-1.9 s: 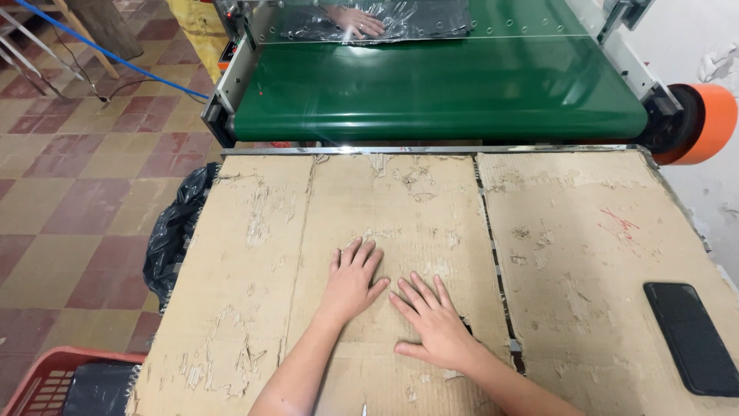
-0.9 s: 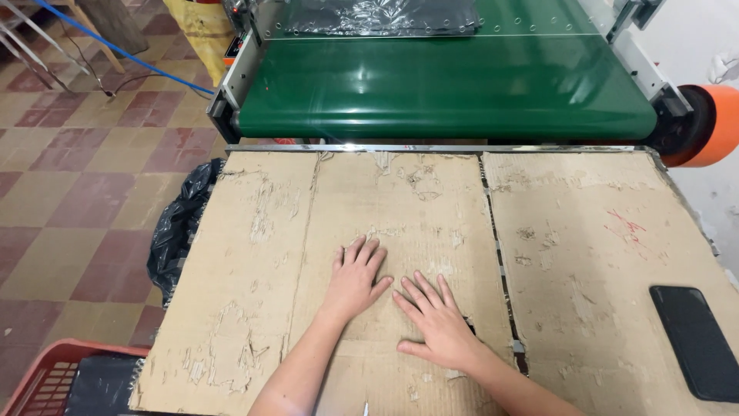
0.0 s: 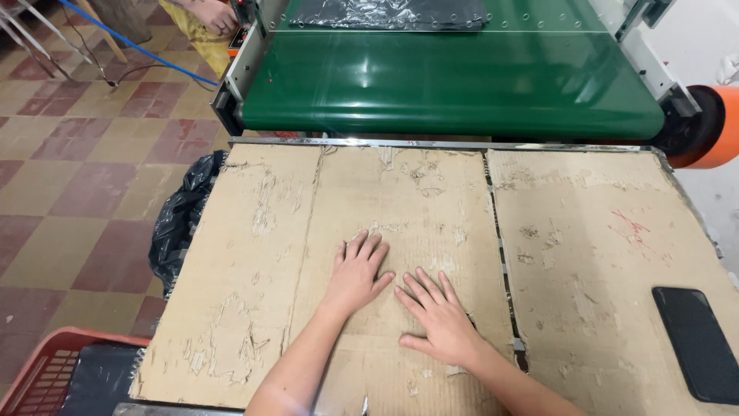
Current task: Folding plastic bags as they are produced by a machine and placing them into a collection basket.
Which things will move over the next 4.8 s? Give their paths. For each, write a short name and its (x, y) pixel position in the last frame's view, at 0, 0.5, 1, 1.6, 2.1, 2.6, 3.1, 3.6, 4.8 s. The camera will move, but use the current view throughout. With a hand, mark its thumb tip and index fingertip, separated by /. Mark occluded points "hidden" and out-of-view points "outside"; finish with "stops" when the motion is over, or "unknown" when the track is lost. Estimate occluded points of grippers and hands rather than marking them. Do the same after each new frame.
right hand: (397, 339)/(395, 289) (413, 314)/(419, 266) (456, 283)/(474, 249) stops

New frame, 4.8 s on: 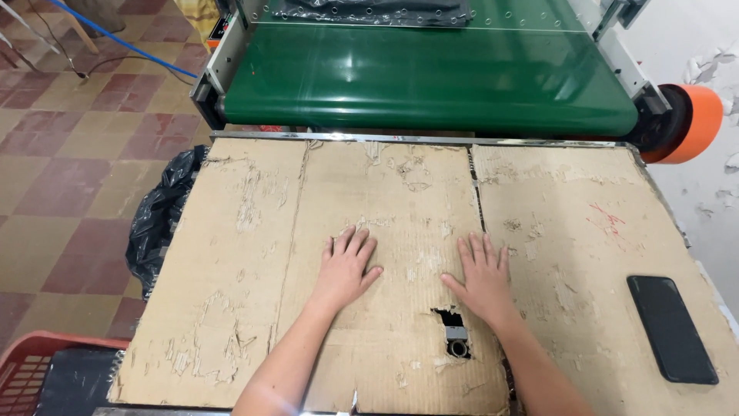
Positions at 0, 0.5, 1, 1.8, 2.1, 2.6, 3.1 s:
right hand: (441, 274)/(458, 242) (414, 299)/(421, 259) (413, 299)/(422, 259) (414, 297)/(422, 258) (413, 296)/(421, 257) (407, 169)/(425, 104) (395, 100)/(403, 40)

